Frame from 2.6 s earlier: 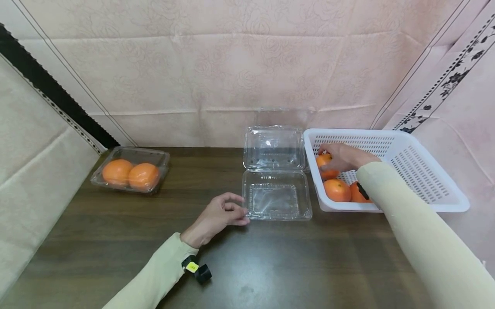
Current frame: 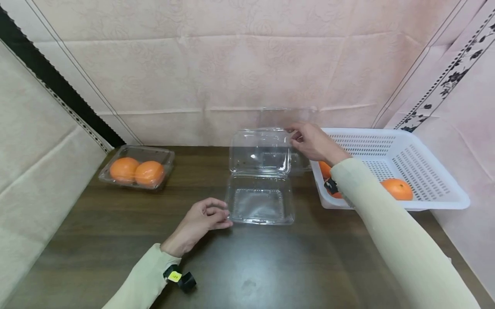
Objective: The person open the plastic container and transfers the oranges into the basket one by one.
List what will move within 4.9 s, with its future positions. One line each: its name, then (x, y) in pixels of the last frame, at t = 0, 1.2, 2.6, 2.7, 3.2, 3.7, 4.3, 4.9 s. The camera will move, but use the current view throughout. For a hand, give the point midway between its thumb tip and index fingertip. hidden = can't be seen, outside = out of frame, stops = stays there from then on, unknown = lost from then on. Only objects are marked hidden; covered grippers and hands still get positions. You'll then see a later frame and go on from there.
clear plastic clamshell container: (261, 177) (235, 171) (226, 154) (225, 152) (226, 147) (228, 142) stops
left hand: (225, 211) (201, 203) (191, 179) (193, 176) (196, 169) (198, 163) (198, 163) (195, 165)
right hand: (287, 136) (259, 129) (242, 120) (244, 119) (246, 117) (248, 115) stops

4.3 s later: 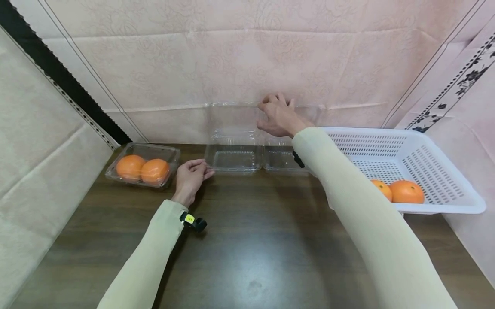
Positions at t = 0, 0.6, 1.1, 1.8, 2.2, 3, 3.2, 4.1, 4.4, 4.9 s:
clear plastic clamshell container: (143, 166) (143, 166) (143, 166) (143, 166) (143, 166) (143, 165) (143, 166) (147, 176) (152, 182) (159, 191)
orange: (155, 171) (155, 171) (155, 171) (155, 171) (155, 171) (154, 171) (155, 171) (160, 182) (165, 187) (174, 196)
left hand: (203, 161) (200, 163) (193, 170) (153, 172) (122, 167) (102, 169) (105, 168) (109, 181) (109, 188) (116, 197)
right hand: (255, 113) (257, 117) (255, 119) (224, 139) (202, 155) (167, 178) (165, 180) (171, 192) (178, 196) (190, 205)

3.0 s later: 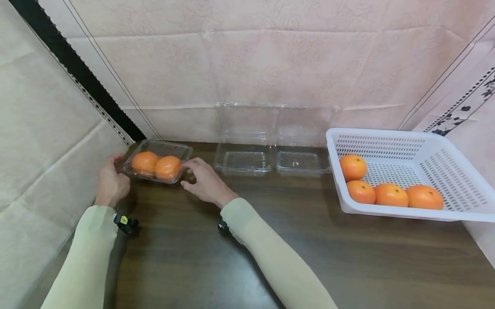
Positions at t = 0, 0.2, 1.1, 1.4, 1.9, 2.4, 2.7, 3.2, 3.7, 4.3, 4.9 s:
clear plastic clamshell container: (157, 162) (157, 162) (161, 172) (165, 178) (172, 188) (184, 198) (194, 202) (212, 206) (231, 207) (251, 204) (270, 200)
orange: (168, 168) (168, 168) (173, 179) (178, 184) (186, 193) (200, 202) (209, 207) (227, 210) (246, 211) (266, 209) (284, 206)
left hand: (119, 165) (122, 164) (125, 176) (125, 183) (132, 192) (142, 201) (153, 204) (172, 205) (195, 207) (222, 210) (239, 205)
right hand: (179, 175) (177, 177) (184, 188) (190, 193) (201, 202) (216, 210) (226, 216) (245, 221) (262, 222) (283, 221) (302, 221)

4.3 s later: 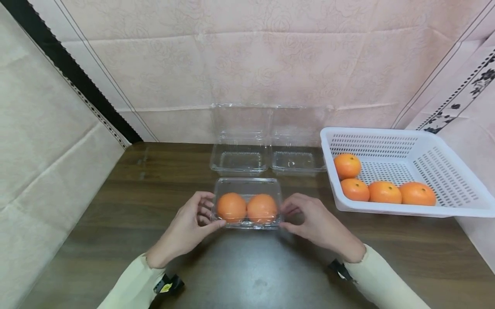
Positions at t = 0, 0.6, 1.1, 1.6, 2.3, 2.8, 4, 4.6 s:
clear plastic clamshell container: (247, 203) (265, 199) (269, 198) (268, 197) (269, 198) (269, 197) (270, 193) (271, 189)
orange: (261, 209) (280, 206) (284, 203) stops
left hand: (219, 211) (235, 206) (239, 209) (240, 210) (240, 210) (241, 212) (242, 210) (238, 204)
right hand: (279, 220) (298, 220) (301, 218) (300, 217) (302, 216) (302, 216) (300, 212) (302, 198)

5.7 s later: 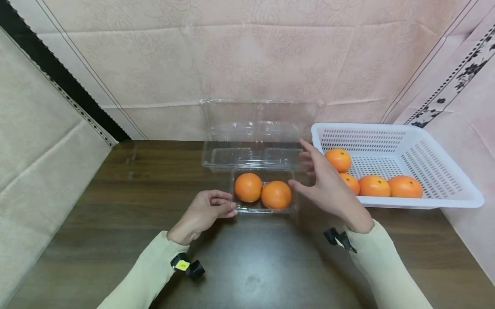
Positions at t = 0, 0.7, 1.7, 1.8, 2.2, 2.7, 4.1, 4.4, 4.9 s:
right hand: (292, 163) (275, 181) (263, 192) (262, 194) (268, 195) (271, 194) (275, 204) stops

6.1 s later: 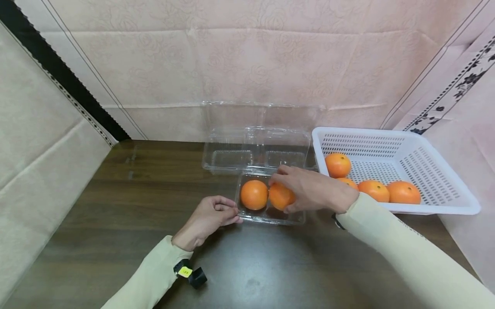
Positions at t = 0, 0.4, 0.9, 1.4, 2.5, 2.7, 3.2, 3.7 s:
orange: (282, 197) (282, 194) (290, 186) (297, 179) (321, 169) (323, 167) (329, 163) (331, 165)
right hand: (275, 199) (276, 198) (283, 191) (292, 185) (316, 174) (320, 173) (328, 171) (330, 173)

